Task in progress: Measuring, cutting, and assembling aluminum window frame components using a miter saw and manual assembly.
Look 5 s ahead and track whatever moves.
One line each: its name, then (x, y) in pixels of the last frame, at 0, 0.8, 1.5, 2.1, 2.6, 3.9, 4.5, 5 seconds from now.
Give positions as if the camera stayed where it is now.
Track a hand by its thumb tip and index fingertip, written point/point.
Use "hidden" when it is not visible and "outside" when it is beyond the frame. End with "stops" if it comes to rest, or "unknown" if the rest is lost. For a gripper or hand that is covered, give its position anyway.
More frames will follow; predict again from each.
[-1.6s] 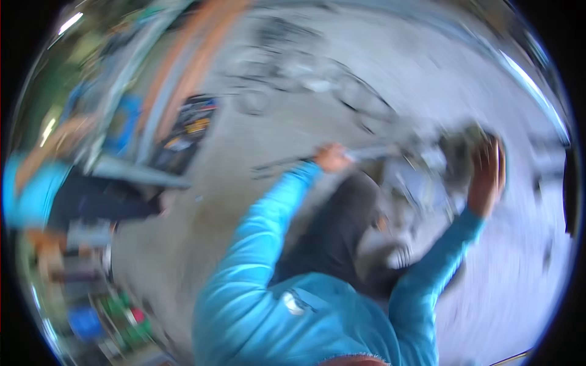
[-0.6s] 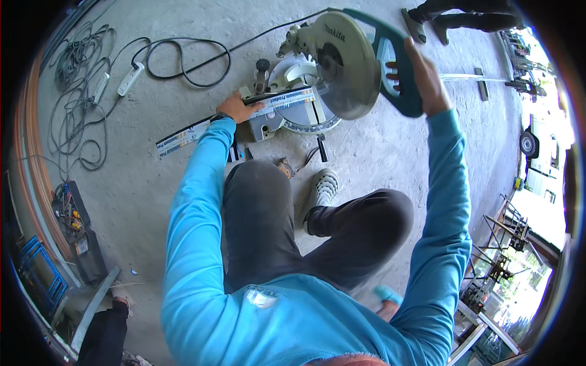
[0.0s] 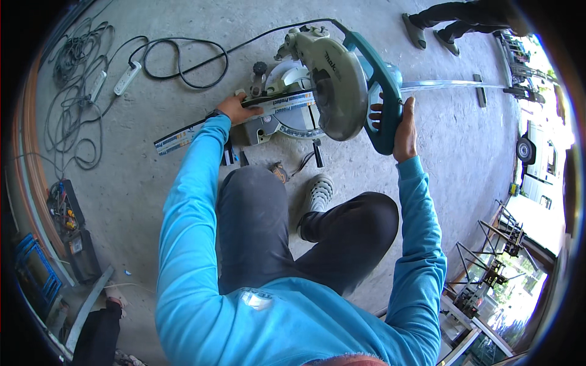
right hand: (414, 98)/(380, 97) (408, 104)/(377, 100) (401, 106)/(374, 112) (398, 106)/(372, 112) unknown

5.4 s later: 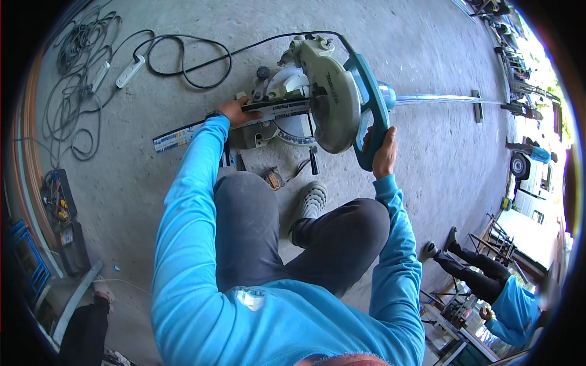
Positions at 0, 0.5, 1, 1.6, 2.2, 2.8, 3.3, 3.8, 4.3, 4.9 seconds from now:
aluminum profile with printed protective film: (234, 117) (234, 117) (235, 117) (234, 117) (208, 138) (220, 127) (224, 125) (220, 128) (231, 120) (234, 118)
Makita miter saw head with teal handle: (341, 100) (341, 99) (340, 99) (341, 98) (351, 92) (349, 90) (347, 77) (347, 83) (351, 89) (348, 82)
left hand: (261, 116)/(247, 101) (261, 116)/(249, 102) (260, 116)/(247, 101) (260, 116)/(248, 101) (221, 135)/(215, 125) (192, 136)/(203, 138) (248, 126)/(232, 113) (243, 132)/(232, 112) (259, 119)/(243, 98) (268, 117)/(254, 98)
right hand: (396, 128)/(369, 131) (396, 128)/(369, 130) (396, 129)/(368, 131) (395, 126)/(368, 129) (414, 82)/(387, 91) (410, 79)/(389, 88) (412, 78)/(394, 82) (415, 87)/(394, 92) (422, 85)/(389, 93) (417, 90)/(392, 93)

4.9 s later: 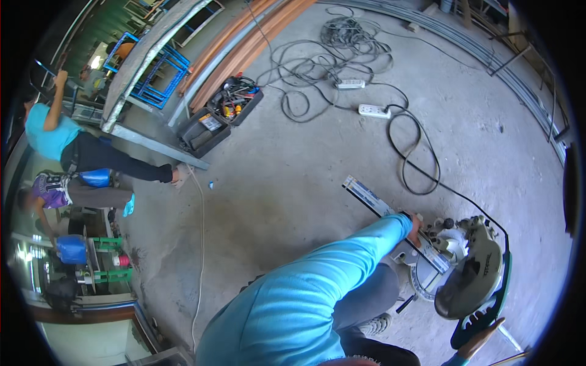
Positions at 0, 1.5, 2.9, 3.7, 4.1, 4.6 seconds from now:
aluminum profile with printed protective film: (399, 225) (47, 164) (324, 203) (398, 225) stops
Makita miter saw head with teal handle: (477, 278) hidden (481, 268) (471, 290) stops
left hand: (417, 249)/(421, 226) (56, 170)/(46, 167) (349, 215)/(348, 202) (414, 246)/(417, 219) stops
right hand: (503, 318)/(490, 308) (489, 231)/(488, 230) (509, 296)/(506, 285) (496, 324)/(480, 312) (491, 327)/(476, 314) (489, 327)/(470, 319)

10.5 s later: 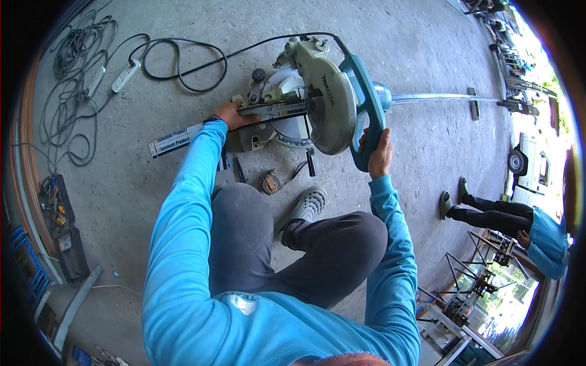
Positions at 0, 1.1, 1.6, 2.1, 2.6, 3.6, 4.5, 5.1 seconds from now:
aluminum profile with printed protective film: (230, 122) (230, 122) (219, 133) (144, 62) (253, 158) (304, 163) (313, 164) (315, 163)
Makita miter saw head with teal handle: (337, 101) (337, 100) (344, 94) (343, 97) (355, 89) (348, 71) (354, 78) (355, 80)
left hand: (259, 120)/(242, 105) (259, 120)/(241, 106) (234, 138)/(225, 127) (162, 102)/(142, 79) (264, 164)/(247, 144) (308, 176)/(308, 175) (322, 172)/(322, 171) (322, 169)/(324, 170)
right hand: (391, 130)/(366, 132) (393, 126)/(367, 130) (409, 89)/(382, 90) (350, 121)/(395, 86) (355, 110)/(397, 62) (360, 47)/(386, 8) (361, 59)/(386, 23) (363, 61)/(387, 28)

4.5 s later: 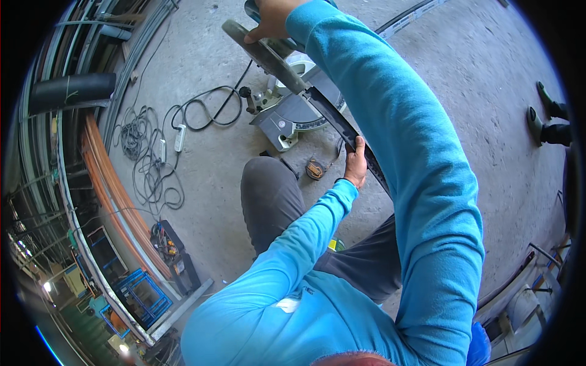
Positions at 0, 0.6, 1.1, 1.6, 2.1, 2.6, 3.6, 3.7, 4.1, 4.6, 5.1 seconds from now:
right hand: (250, 38)/outside (251, 39)/outside (254, 39)/outside (256, 41)/outside (260, 43)/(258, 3) stops

